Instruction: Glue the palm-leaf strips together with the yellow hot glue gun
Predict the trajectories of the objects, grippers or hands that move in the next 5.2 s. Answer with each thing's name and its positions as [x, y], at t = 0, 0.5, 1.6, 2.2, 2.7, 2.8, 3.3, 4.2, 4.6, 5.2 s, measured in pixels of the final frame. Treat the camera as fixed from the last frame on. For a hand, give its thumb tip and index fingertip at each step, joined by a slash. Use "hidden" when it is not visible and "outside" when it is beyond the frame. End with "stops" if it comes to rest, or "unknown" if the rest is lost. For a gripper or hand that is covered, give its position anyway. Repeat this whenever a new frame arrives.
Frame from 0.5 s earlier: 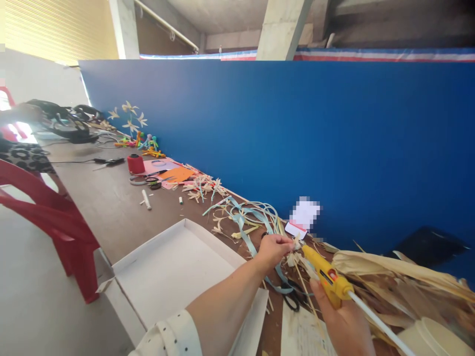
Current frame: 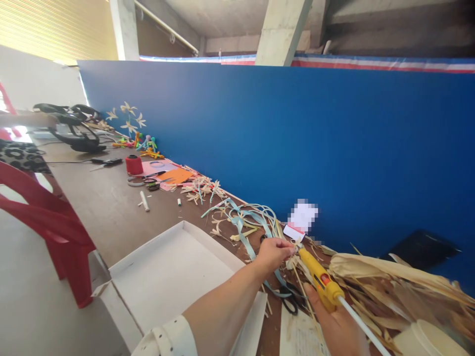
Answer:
right hand: [310, 285]/[317, 282] [312, 284]/[317, 280] [309, 285]/[319, 281] [312, 284]/[319, 283] [311, 287]/[315, 289] [311, 289]/[314, 292] [311, 284]/[315, 291] [311, 285]/[316, 301] [311, 284]/[315, 294] [310, 285]/[318, 291]

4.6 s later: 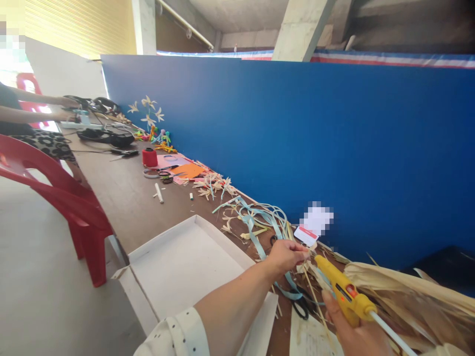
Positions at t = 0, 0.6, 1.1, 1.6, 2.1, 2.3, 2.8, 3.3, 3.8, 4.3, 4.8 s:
yellow hot glue gun: [345, 289] [344, 289] [356, 295] outside outside outside outside stops
palm-leaf flower on a thin stem: [306, 264] [306, 264] [306, 264] [310, 271] [315, 276] [315, 278] [323, 280] stops
left hand: [312, 255]/[310, 254] [312, 255]/[311, 254] [314, 257]/[311, 255] [315, 265]/[313, 264] [322, 273]/[316, 270] [321, 274]/[317, 273] [322, 275]/[318, 274] [324, 278]/[319, 276] [322, 282]/[320, 279] stops
right hand: [327, 291]/[330, 301] [325, 291]/[332, 298] [333, 295]/[335, 302] outside outside unknown

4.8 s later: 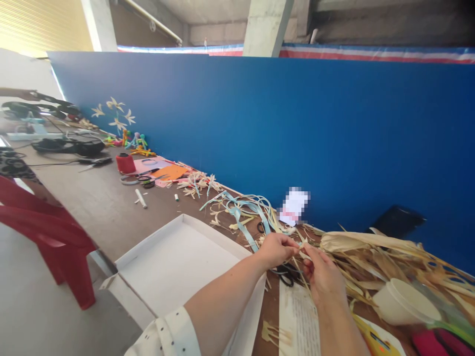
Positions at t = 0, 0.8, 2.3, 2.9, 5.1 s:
left hand: [300, 251]/[299, 249] [298, 247]/[296, 245] [302, 242]/[298, 242] [300, 243]/[300, 242] [303, 247]/[298, 249]
right hand: [305, 244]/[306, 244] [300, 249]/[301, 243] [296, 247]/[295, 246] [297, 247]/[297, 246] [382, 317]/[379, 326]

